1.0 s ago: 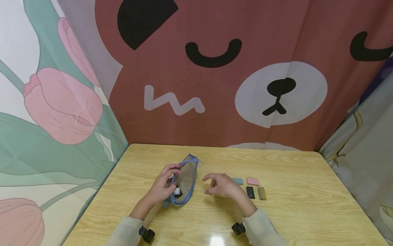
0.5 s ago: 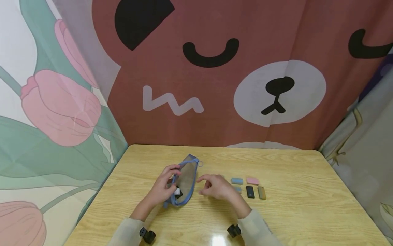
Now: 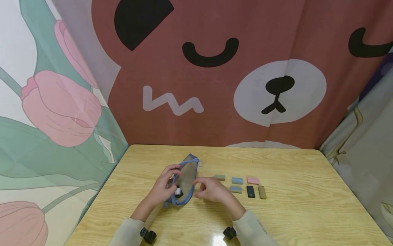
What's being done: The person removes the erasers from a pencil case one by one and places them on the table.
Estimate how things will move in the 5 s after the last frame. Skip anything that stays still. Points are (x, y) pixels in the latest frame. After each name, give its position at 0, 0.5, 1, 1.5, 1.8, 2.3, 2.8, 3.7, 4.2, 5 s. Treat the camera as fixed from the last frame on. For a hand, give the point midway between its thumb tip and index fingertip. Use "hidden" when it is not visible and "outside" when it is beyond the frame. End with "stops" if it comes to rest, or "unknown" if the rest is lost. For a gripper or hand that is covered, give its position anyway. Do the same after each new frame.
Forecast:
white eraser: (177, 191) (177, 191) (177, 191) (177, 191) (177, 191) (176, 192) (176, 192) (178, 193) (180, 192) (187, 189)
right hand: (194, 191) (189, 193) (185, 193) (182, 193) (181, 192) (178, 194) (178, 193) (182, 194) (187, 193) (194, 190)

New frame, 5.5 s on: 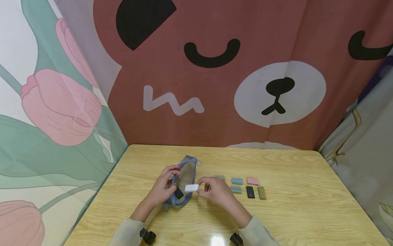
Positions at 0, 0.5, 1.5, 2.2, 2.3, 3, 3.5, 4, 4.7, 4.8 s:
white eraser: (192, 188) (198, 188) (212, 191) (218, 188) stops
right hand: (199, 189) (206, 190) (220, 192) (225, 189) (226, 189) (226, 190) (226, 193) (226, 192) (223, 188) (222, 188)

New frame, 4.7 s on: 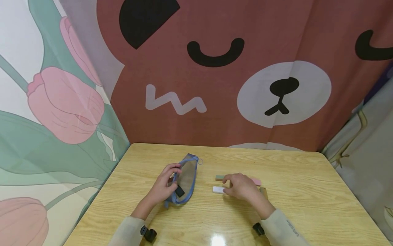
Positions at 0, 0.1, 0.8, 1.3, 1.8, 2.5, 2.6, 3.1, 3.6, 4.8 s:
right hand: (224, 189) (224, 188) (217, 187) (210, 189) (202, 191) (192, 191) (192, 191) (187, 192) (184, 193) (182, 195)

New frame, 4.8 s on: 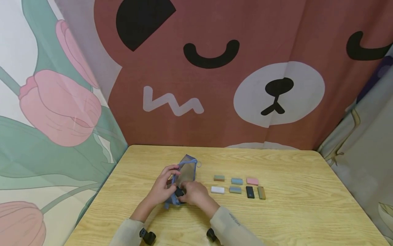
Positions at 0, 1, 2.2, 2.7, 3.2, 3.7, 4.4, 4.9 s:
blue mesh pencil case: (184, 179) (182, 179) (179, 181) (178, 183) (178, 184) (179, 186) (179, 188) (178, 189)
black eraser: (180, 193) (180, 191) (184, 185) (185, 186) (189, 186) (195, 186) (199, 185) (203, 185)
left hand: (179, 181) (178, 179) (177, 179) (177, 179) (179, 181) (182, 184) (185, 188) (185, 189)
right hand: (181, 196) (184, 196) (188, 188) (190, 188) (193, 188) (199, 188) (204, 188) (207, 188)

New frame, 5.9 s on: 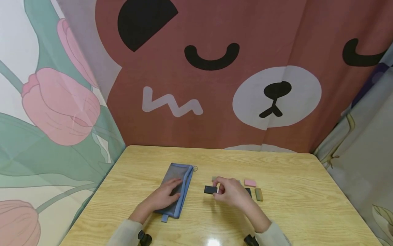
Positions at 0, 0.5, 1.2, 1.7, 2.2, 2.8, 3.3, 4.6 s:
black eraser: (211, 190) (215, 193) (219, 196) (221, 200) (221, 202) (222, 204) stops
right hand: (215, 192) (220, 195) (224, 199) (225, 202) (226, 203) (227, 206) stops

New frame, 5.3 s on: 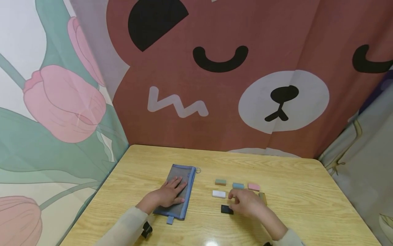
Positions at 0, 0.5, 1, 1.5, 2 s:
right hand: (230, 205) (228, 197) (223, 192) (222, 188) (220, 184)

